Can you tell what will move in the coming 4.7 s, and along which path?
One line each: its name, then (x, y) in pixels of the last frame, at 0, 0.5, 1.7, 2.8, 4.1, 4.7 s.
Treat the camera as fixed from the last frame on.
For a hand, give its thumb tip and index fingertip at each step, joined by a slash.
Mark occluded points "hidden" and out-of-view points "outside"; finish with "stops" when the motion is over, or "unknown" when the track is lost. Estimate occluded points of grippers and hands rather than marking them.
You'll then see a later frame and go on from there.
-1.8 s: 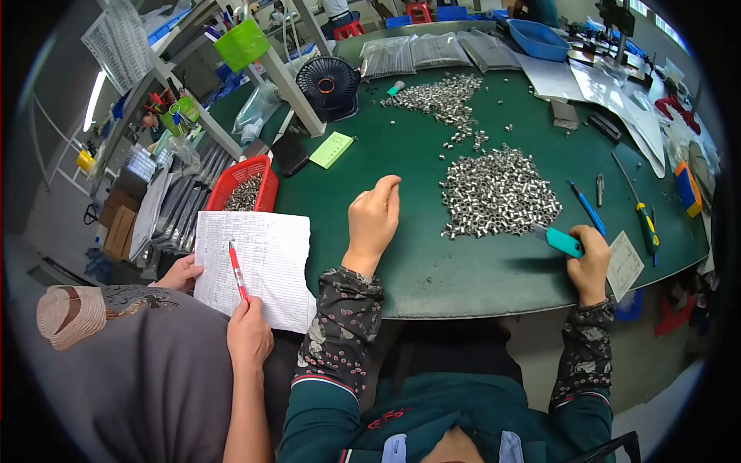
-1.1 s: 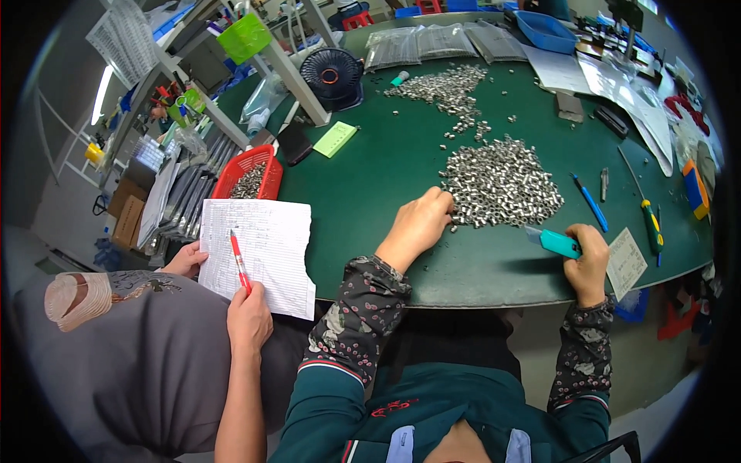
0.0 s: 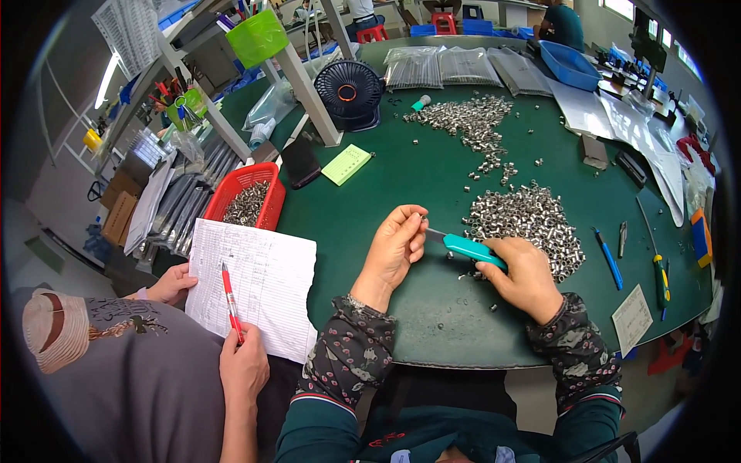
teal utility knife: (470, 249) (487, 231) (492, 226) (468, 243) stops
right hand: (482, 266)/(488, 248) (495, 252)/(504, 236) (497, 243)/(510, 223) (487, 263)/(492, 244) stops

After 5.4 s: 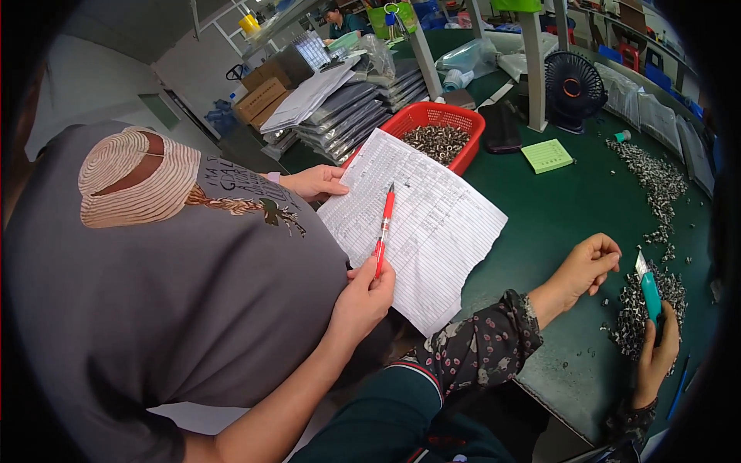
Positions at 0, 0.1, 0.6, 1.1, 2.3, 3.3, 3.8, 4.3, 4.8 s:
teal utility knife: (650, 293) (647, 293) (649, 300) (628, 304) (648, 286) (627, 300) (624, 298) hidden (624, 290)
small metal sleeve: (619, 256) (619, 256) (624, 259) (603, 254) hidden hidden hidden hidden hidden
small metal sleeve: (606, 302) (606, 302) (606, 302) (606, 302) (606, 302) (611, 262) (610, 259) (604, 257) (609, 246)
left hand: (616, 255)/(616, 256) (615, 252)/(617, 256) (617, 259)/(624, 255) (599, 248)/(606, 250) (589, 252)/(591, 250) (593, 246)/(597, 253) (595, 246)/(600, 252) (590, 246)/(594, 248) (591, 235)/(596, 238)
right hand: (655, 326)/(665, 306) (654, 326)/(663, 307) (655, 333)/(665, 313) (629, 334)/(645, 316) (648, 315)/(663, 299) (628, 330)/(643, 312) (625, 325)/(639, 307) unknown

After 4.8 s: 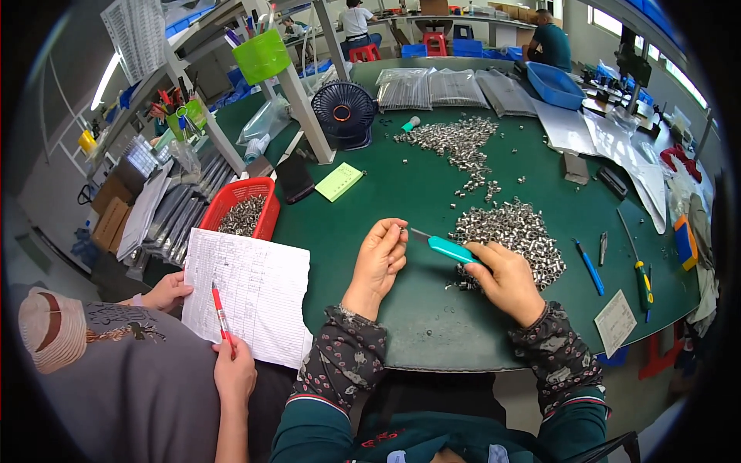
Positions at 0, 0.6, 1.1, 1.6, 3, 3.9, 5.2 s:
left hand: (395, 225)/(401, 225) (400, 230)/(406, 233) (401, 230)/(407, 237) (400, 227)/(404, 243) (395, 226)/(402, 248) (399, 231)/(408, 233) (398, 233)/(406, 231)
right hand: (468, 267)/(469, 249) (464, 273)/(464, 256) (466, 272)/(470, 252) (466, 273)/(470, 251) (477, 266)/(482, 241) (469, 274)/(474, 252) (470, 275)/(474, 255)

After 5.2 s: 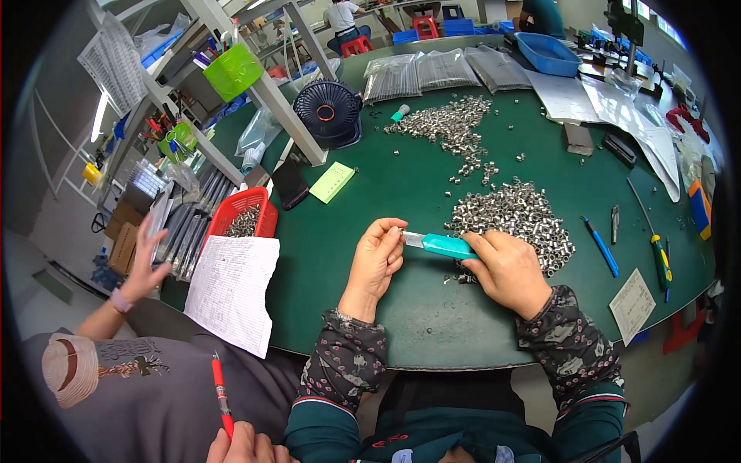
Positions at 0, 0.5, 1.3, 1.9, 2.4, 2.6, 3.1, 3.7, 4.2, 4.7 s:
teal utility knife: (445, 245) (469, 209) (460, 227) (448, 239) (448, 242) (448, 242) (447, 241) (447, 242) (448, 240) (443, 249)
small metal sleeve: hidden hidden (413, 228) (407, 223) (406, 227) (406, 228) (405, 231) (404, 232) (402, 229) (401, 245)
left hand: (392, 227)/(401, 224) (421, 247)/(421, 245) (411, 229)/(413, 229) (399, 223)/(404, 217) (401, 223)/(407, 221) (400, 222)/(407, 222) (399, 220)/(408, 227) (396, 219)/(405, 234) (393, 219)/(398, 242) (401, 224)/(399, 247)
right hand: (469, 264)/(471, 243) (490, 235)/(495, 210) (482, 248)/(486, 224) (470, 258)/(470, 238) stops

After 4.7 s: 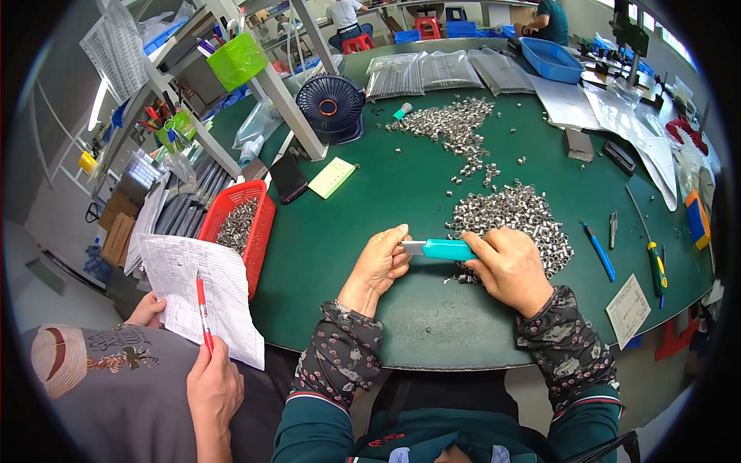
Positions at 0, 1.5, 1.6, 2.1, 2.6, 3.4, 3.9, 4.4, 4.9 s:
teal utility knife: (445, 249) (476, 221) (478, 221) (470, 221) (463, 227) (478, 208) (450, 237) (448, 244) (469, 225)
small metal sleeve: hidden hidden hidden hidden hidden hidden (389, 226) (409, 226) (409, 219)
left hand: (402, 222)/(399, 245) (420, 212)/(417, 219) (411, 209)/(412, 217) (309, 196)/(313, 196) (206, 197)/(217, 192) (441, 198)/(441, 193) (380, 226)/(388, 220) (397, 228)/(404, 223) (404, 218)/(411, 217)
right hand: (473, 263)/(471, 237) (504, 237)/(498, 214) (503, 237)/(498, 214) (495, 238)/(493, 215) (489, 244)/(489, 220) (494, 231)/(499, 211) (473, 254)/(475, 234) (471, 260)/(465, 240) (496, 240)/(487, 217)

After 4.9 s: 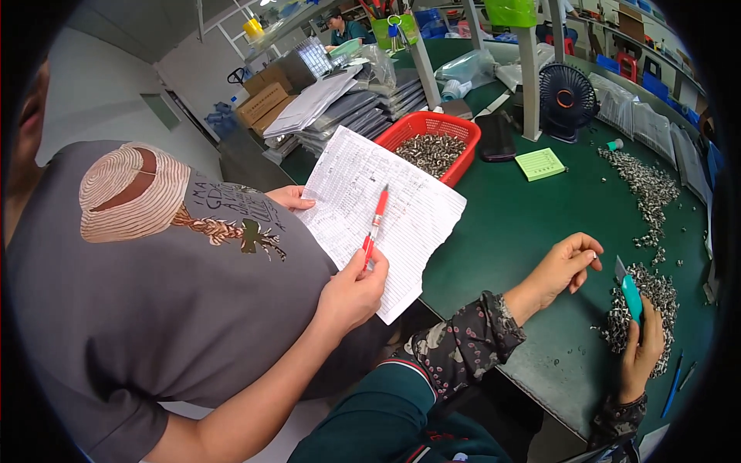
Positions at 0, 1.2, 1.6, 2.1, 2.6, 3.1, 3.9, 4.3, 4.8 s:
teal utility knife: (630, 294) (623, 297) (610, 297) (604, 301) (605, 298) (606, 299) (639, 287) (630, 293) (611, 299)
small metal sleeve: (595, 255) (589, 254) (581, 253) (582, 263) (578, 264) (575, 267) hidden hidden hidden
small metal sleeve: hidden hidden hidden hidden hidden hidden (592, 331) (589, 272) (586, 264)
left hand: (593, 251)/(597, 254) (587, 249)/(589, 250) (576, 250)/(581, 246) (580, 258)/(584, 256) (578, 256)/(582, 259) (575, 254)/(577, 266) (586, 338)/(593, 324) (589, 272)/(593, 270) (584, 262)/(586, 258)
right hand: (639, 322)/(646, 298) (633, 325)/(641, 302) (616, 324)/(628, 302) (608, 327)/(619, 310) (610, 326)/(625, 305) (613, 327)/(630, 305) (637, 316)/(656, 299) (630, 323)/(647, 305) (615, 328)/(628, 308)

